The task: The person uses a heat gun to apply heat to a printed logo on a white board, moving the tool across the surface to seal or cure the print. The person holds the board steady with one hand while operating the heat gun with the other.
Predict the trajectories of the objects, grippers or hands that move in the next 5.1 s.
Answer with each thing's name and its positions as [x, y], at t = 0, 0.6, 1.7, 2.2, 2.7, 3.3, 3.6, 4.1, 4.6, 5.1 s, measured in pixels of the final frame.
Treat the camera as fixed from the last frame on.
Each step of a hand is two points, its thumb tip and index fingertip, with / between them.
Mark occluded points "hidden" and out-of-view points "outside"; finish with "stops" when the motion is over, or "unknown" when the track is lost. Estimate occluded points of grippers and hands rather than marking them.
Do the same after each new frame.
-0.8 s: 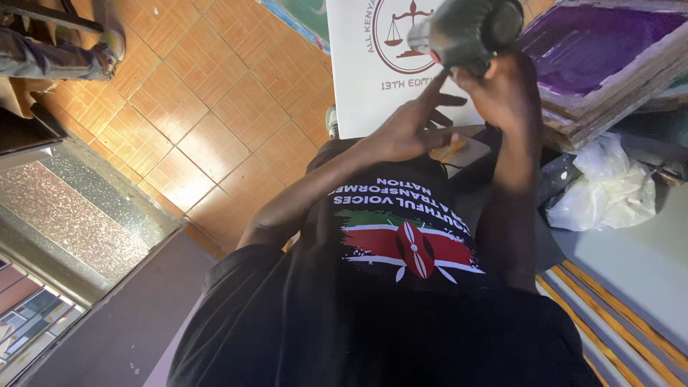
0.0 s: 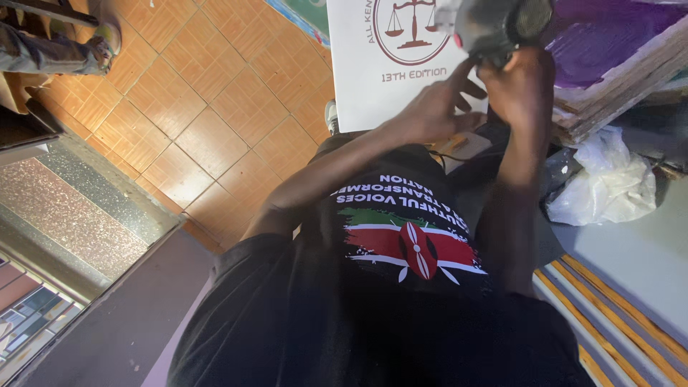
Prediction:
black hair dryer (heat gun): [498, 24] [450, 38] [512, 32] [429, 25] [480, 8] [458, 35] [479, 52] [466, 23] [467, 33] [489, 45]
left hand: [479, 122]/[477, 54] [453, 135]/[447, 69] [500, 134]/[498, 58] [455, 124]/[427, 51] [486, 103]/[475, 30] [462, 136]/[452, 69] [466, 147]/[466, 82] [461, 126]/[448, 52] [454, 130]/[445, 65] [457, 129]/[453, 78]
right hand: [477, 60]/[491, 76] [448, 75]/[465, 91] [496, 65]/[507, 81] [424, 47]/[442, 69] [472, 35]/[482, 47] [447, 69]/[485, 93] [469, 87]/[486, 99] [452, 54]/[466, 63] [452, 73]/[456, 69] [449, 84]/[468, 61]

